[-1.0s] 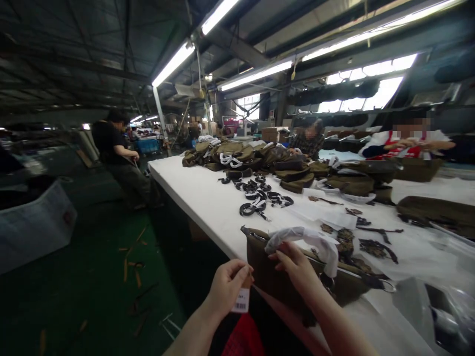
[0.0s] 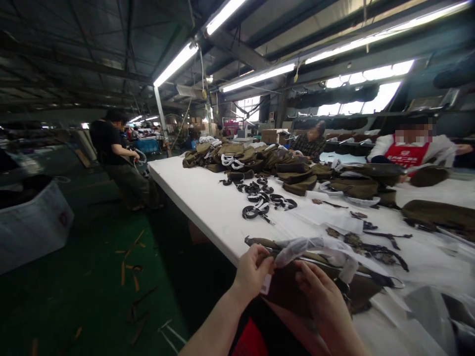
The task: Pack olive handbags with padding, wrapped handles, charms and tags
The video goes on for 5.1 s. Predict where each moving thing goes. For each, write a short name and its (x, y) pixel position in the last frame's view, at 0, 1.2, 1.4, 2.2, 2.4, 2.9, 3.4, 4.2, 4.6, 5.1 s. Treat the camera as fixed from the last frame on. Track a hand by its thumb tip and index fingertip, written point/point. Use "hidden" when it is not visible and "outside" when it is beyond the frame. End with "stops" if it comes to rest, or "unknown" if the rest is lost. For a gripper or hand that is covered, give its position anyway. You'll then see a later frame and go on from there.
olive handbag with wrapped handles: (312, 280) (321, 274) stops
brown hang tag with barcode: (266, 281) (279, 271) (277, 282) (285, 287) (285, 287) (287, 292) (288, 297) (284, 288) (282, 283) (282, 292)
left hand: (271, 257)/(268, 253) (278, 258)/(279, 273) (276, 252)/(275, 264) (280, 249)/(277, 264) (279, 250)/(278, 265) (279, 255)/(280, 271) (280, 254)/(281, 266) (277, 255)/(286, 260) (283, 260)/(284, 257) (257, 253)/(249, 287)
right hand: (300, 263)/(294, 265) (285, 261)/(280, 262) (283, 263)/(278, 268) (284, 262)/(283, 273) (283, 261)/(284, 274) (287, 261)/(289, 276) (286, 259)/(283, 269) (292, 258)/(289, 270) (294, 261)/(289, 272) (328, 289)/(328, 275)

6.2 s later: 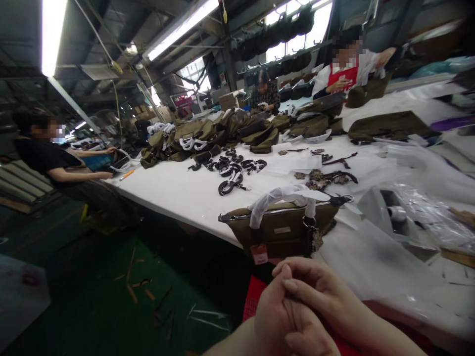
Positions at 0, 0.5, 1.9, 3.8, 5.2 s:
leopard-print charm with cord: (314, 238) (314, 238) (293, 232) (295, 232) (291, 228)
left hand: (276, 260)/(279, 337) (231, 226)/(216, 223) (294, 236)/(287, 225) (290, 248)/(279, 237) (283, 224)/(278, 218)
right hand: (281, 278)/(277, 283) (329, 234)/(329, 229) (354, 261)/(350, 260) (444, 257)/(454, 272) (303, 228)/(301, 235)

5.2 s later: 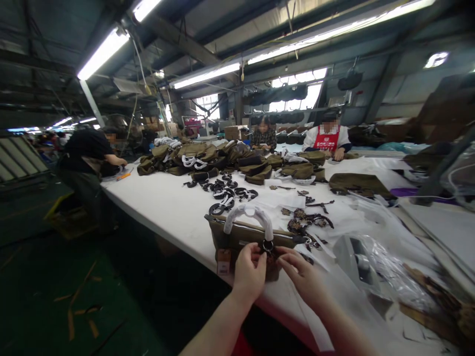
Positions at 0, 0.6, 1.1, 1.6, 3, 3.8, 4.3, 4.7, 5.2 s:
leopard-print charm with cord: (271, 259) (271, 263) (271, 265) (268, 270) (264, 277) (253, 277) (255, 272) stops
left hand: (264, 254)/(261, 248) (269, 262)/(263, 254) (268, 262)/(265, 262) (269, 262)/(266, 255) (265, 262)/(266, 262) (257, 259)/(255, 266) (251, 252)/(252, 259) (249, 247)/(255, 260) (246, 246)/(248, 251)
right hand: (280, 261)/(279, 267) (274, 259)/(272, 266) (278, 265)/(274, 265) (284, 262)/(281, 265) (270, 264)/(267, 270) (261, 265)/(256, 260) (262, 264)/(261, 272) (259, 268)/(260, 276) (262, 264)/(260, 258)

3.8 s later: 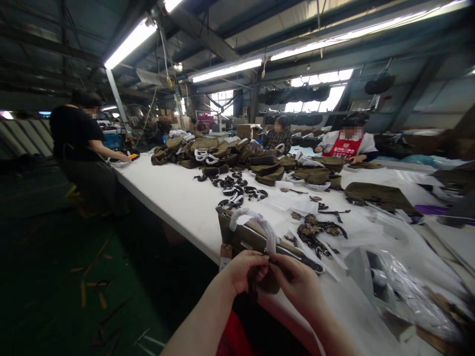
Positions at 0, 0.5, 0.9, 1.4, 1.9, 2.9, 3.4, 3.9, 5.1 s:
olive handbag with wrapped handles: (261, 249) (260, 246) (259, 246) (262, 247) (261, 244) (262, 244) (263, 260) (258, 256) (262, 255)
leopard-print charm with cord: (263, 276) (265, 272) (263, 269) (265, 268) (264, 271) (274, 272) (276, 277) (287, 284) (280, 282)
left hand: (270, 259)/(267, 265) (264, 251)/(263, 258) (263, 246)/(266, 260) (258, 244)/(260, 250) (267, 255)/(264, 256) (273, 264)/(274, 259) (278, 246)/(273, 253) (285, 266)/(280, 269) (282, 264)/(285, 267)
right hand: (273, 265)/(268, 259) (274, 265)/(271, 272) (271, 267)/(270, 276) (274, 264)/(271, 258) (273, 262)/(270, 262) (279, 257)/(277, 262) (301, 271)/(299, 273) (298, 271)/(290, 267) (292, 266)/(282, 257)

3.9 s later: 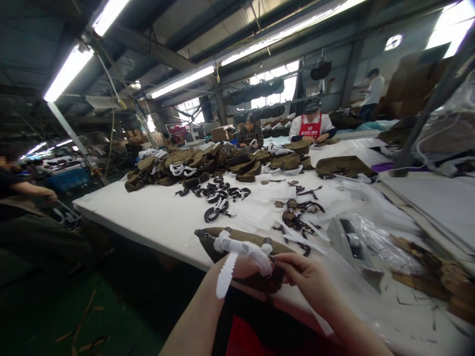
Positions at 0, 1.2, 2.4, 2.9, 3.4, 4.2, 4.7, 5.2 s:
olive handbag with wrapped handles: (241, 259) (243, 258) (246, 248) stops
leopard-print charm with cord: (273, 277) (266, 278) (270, 279) (263, 270) (263, 269) (260, 266) (261, 266) (269, 267)
white tissue paper sheet: (334, 297) (334, 297) (334, 297) (328, 287) (315, 296) (265, 308) (261, 297) (265, 301)
left hand: (269, 260)/(265, 264) (264, 259)/(267, 261) (272, 268)/(271, 274) (271, 262)/(267, 265) (264, 259)/(268, 263) (254, 263)/(250, 257) (254, 254)/(255, 267) (260, 260)/(269, 263)
right hand: (279, 262)/(273, 259) (273, 258)/(265, 252) (274, 276)/(276, 294) (365, 296)/(376, 299) (339, 285)/(336, 285) (279, 261)/(278, 266) (283, 261)/(279, 261) (285, 259)/(280, 258)

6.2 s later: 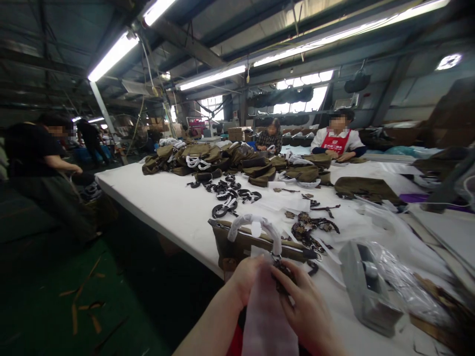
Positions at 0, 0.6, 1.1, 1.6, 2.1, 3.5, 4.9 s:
leopard-print charm with cord: (279, 275) (280, 281) (280, 284) (269, 287) (257, 302) (257, 314) hidden
white tissue paper sheet: (267, 309) (268, 311) (282, 317) (273, 312) (257, 315) (257, 318) (273, 293)
left hand: (269, 256)/(279, 264) (282, 264)/(280, 261) (282, 268)/(279, 259) (284, 277)/(281, 261) (271, 277)/(279, 265) (279, 275)/(278, 280) (281, 276)/(279, 277)
right hand: (286, 290)/(271, 268) (282, 317)/(278, 294) (294, 276)/(296, 284) (281, 269)/(273, 268) (270, 262)/(278, 274) (275, 264)/(278, 279) (396, 295)/(387, 303)

